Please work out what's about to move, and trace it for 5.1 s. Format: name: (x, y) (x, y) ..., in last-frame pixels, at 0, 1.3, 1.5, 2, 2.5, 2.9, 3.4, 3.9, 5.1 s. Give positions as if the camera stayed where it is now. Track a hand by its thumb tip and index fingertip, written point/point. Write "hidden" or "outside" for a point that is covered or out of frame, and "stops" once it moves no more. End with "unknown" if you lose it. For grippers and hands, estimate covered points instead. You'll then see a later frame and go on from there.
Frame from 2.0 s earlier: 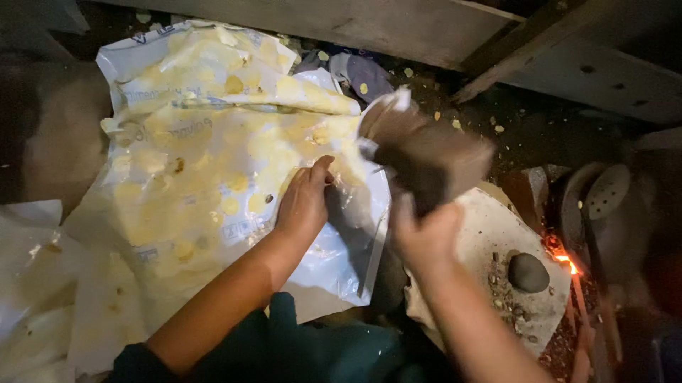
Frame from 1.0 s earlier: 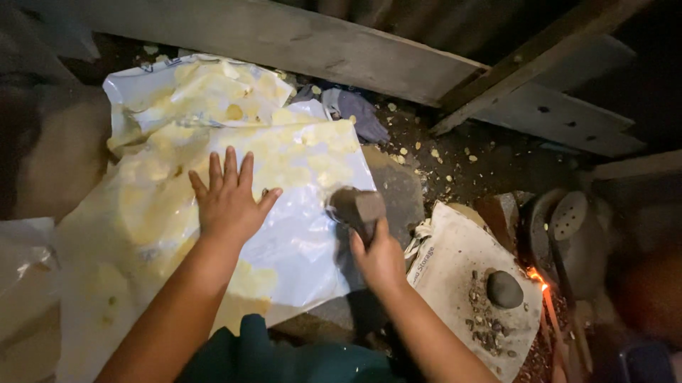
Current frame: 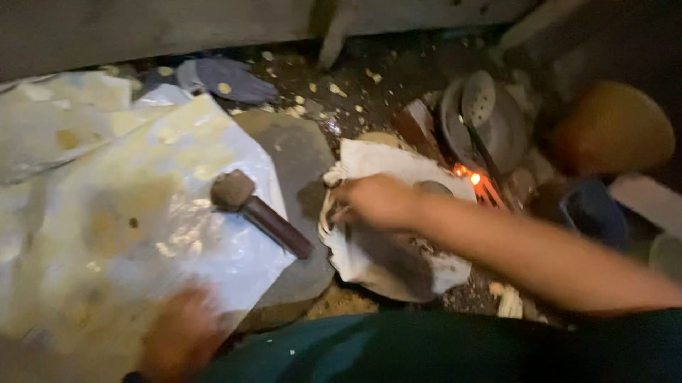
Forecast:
thick wooden stick: hidden (572, 217) (592, 217) (616, 256) stops
long thin stick: hidden (498, 224) (498, 224) (511, 255) (506, 244) (496, 244) (487, 233) (483, 217) (474, 229)
left hand: (222, 326)/(221, 305) (426, 245)/(428, 217) (424, 245)/(429, 215) (425, 245)/(426, 216) (425, 244)/(422, 215) (419, 243)/(420, 213) (416, 242)/(419, 212) (418, 243)/(422, 213) (422, 241)/(425, 212)
right hand: (338, 220)/(341, 212) (505, 233)/(510, 229) (517, 236)/(523, 241) (511, 260)/(516, 262) (509, 251)/(512, 257) (501, 253)/(504, 257) (494, 233)/(495, 220) (490, 228)/(485, 223) (483, 242)/(485, 232)

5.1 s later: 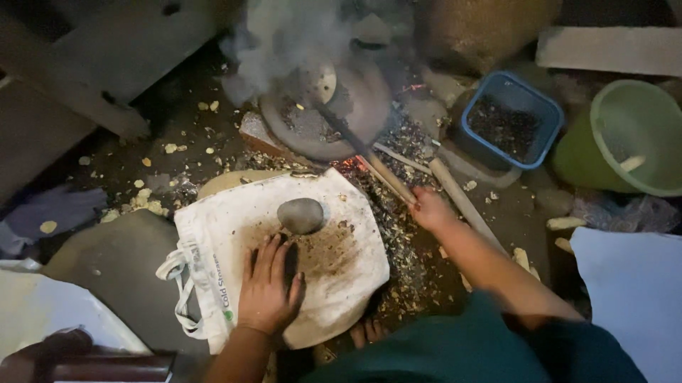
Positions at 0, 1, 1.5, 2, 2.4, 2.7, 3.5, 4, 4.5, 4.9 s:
long-handled slotted ladle: (337, 124) (352, 140) (382, 108) (357, 144) (355, 101) (393, 113) (353, 131) (355, 126) (362, 126) (372, 139)
right hand: (412, 207)/(413, 193) (399, 174)/(396, 165) (423, 166)/(416, 136) (404, 178)/(396, 167) (413, 185)/(402, 143) (430, 169)/(431, 141) (402, 166)/(396, 160) (404, 163)/(402, 161) (416, 169)/(411, 156) (427, 180)/(427, 168)

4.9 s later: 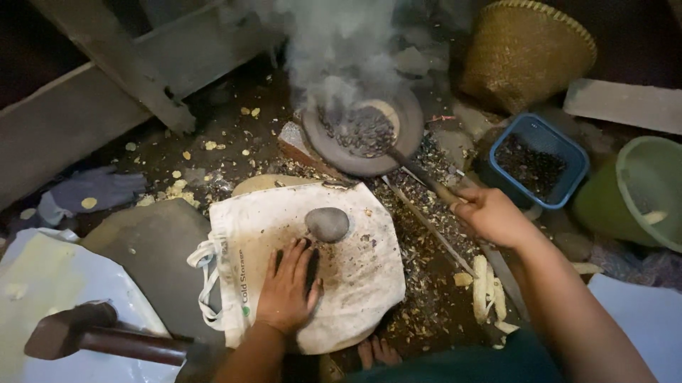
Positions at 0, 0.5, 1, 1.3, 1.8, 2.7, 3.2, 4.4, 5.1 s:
long-handled slotted ladle: (405, 162) (380, 154) (400, 153) (385, 152) (383, 152) (389, 156) (384, 160) stops
handful of roasted seeds: hidden hidden hidden hidden hidden hidden hidden (353, 126) (308, 196)
left hand: (319, 281)/(309, 248) (319, 281)/(311, 249) (320, 282)/(310, 249) (319, 281)/(310, 249) (319, 282)/(311, 248) (319, 286)/(310, 250) (319, 282)/(310, 249) (292, 254)/(268, 224) (271, 222)/(302, 215)
right hand: (455, 207)/(455, 196) (429, 195)/(419, 187) (447, 199)/(450, 189) (433, 198)/(429, 181) (438, 195)/(431, 190) (447, 197)/(439, 187) (447, 201)/(439, 196) (334, 128)/(368, 112) (306, 210)/(302, 186)

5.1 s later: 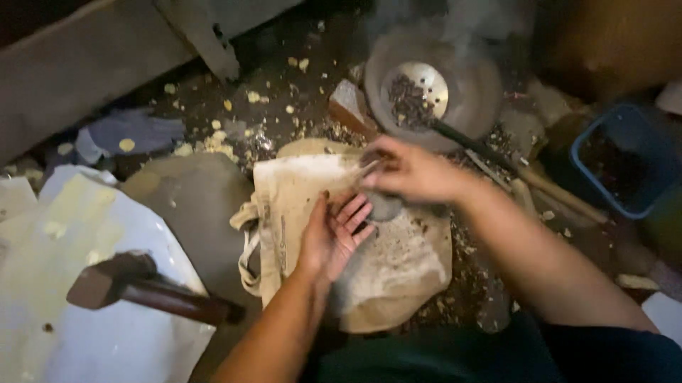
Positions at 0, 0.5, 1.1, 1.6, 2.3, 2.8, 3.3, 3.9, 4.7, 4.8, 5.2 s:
round grey stone: (384, 204) (413, 214) (366, 194) (379, 202) (379, 219) (348, 232) (363, 221) (351, 207) (353, 209) (344, 218) (350, 208)
handful of roasted seeds: (370, 170) (361, 220) (352, 223) (339, 226) (341, 220) (327, 224) (343, 224) (332, 232) (336, 229) (320, 234) (336, 226)
left hand: (322, 192)/(353, 188) (356, 238)/(362, 223) (358, 234)/(353, 225) (323, 230)/(321, 197) (350, 227)/(345, 219) (332, 229)/(322, 216) (346, 229)/(338, 221) (323, 236)/(317, 220) (318, 237)/(310, 231) (322, 240)/(309, 225) (334, 228)/(324, 220)
right hand: (367, 186)/(362, 157) (401, 236)/(407, 205) (360, 204)/(368, 177) (376, 217)/(381, 186) (371, 228)/(381, 205) (353, 251)/(341, 221) (361, 237)/(358, 209) (352, 222)/(351, 195) (357, 226)/(348, 199) (342, 234)/(334, 206) (352, 226)/(351, 197)

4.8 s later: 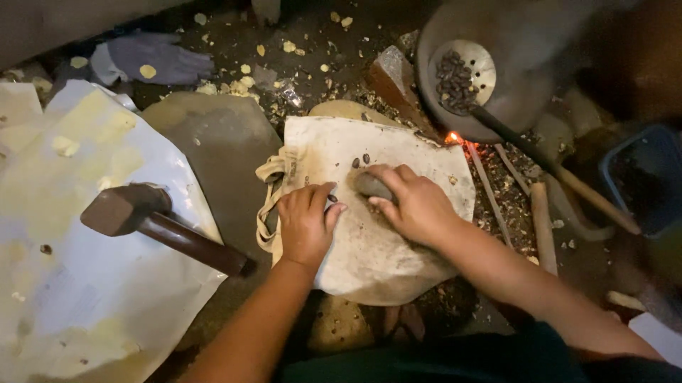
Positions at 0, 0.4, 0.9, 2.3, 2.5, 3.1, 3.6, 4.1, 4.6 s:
square-headed hammer: (147, 221) (147, 221) (147, 221) (147, 221) (147, 221) (147, 221) (144, 211) (178, 210) (77, 206)
round grey stone: (374, 186) (379, 178) (364, 180) (432, 185) stops
handful of roasted seeds: (346, 199) (360, 195) (347, 196) (375, 194) (382, 198) (287, 214) (103, 210) hidden hidden
left hand: (345, 206)/(333, 189) (356, 196)/(347, 186) (348, 203)/(328, 175) outside outside (141, 298)/(186, 297) (108, 217)/(106, 213) (98, 236)/(92, 222) (111, 241)/(89, 222)
right hand: (373, 202)/(368, 172) (381, 196)/(383, 167) (366, 199)/(367, 170) (377, 213)/(379, 207) (382, 210)/(372, 205) (290, 232)/(285, 222) (159, 235)/(189, 212) (193, 233)/(220, 216) (110, 227)/(126, 213)

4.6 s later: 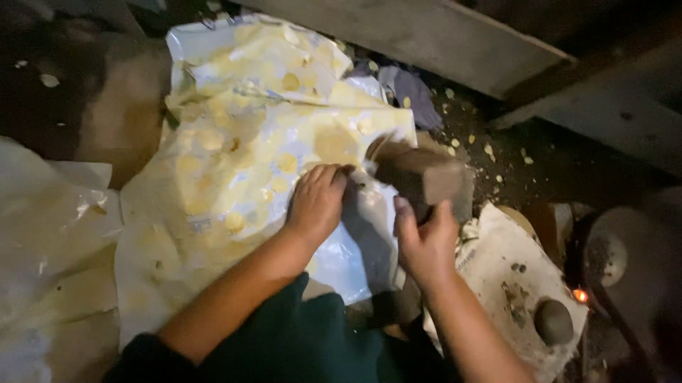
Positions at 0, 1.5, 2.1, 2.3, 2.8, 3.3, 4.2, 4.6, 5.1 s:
square-headed hammer: (419, 179) (417, 218) (453, 170) (376, 185) (371, 189) (355, 188) (394, 161) (340, 181) (335, 188)
handful of roasted seeds: hidden (336, 188) (325, 188) (321, 188) (312, 187) hidden hidden hidden (271, 207)
left hand: (339, 194)/(343, 173) (327, 195)/(332, 186) (350, 188)/(350, 184) (331, 192)/(329, 182) (314, 194)/(312, 186) (309, 194)/(307, 191) (316, 196)/(313, 166) (276, 210)/(270, 198) (274, 213)/(270, 207)
right hand: (404, 200)/(416, 198) (399, 233)/(421, 236) (426, 199)/(444, 200) (376, 207)/(397, 203) (365, 207)/(388, 199) (359, 211)/(380, 208) (371, 191)/(388, 183) (337, 201)/(361, 199) (336, 213)/(356, 206)

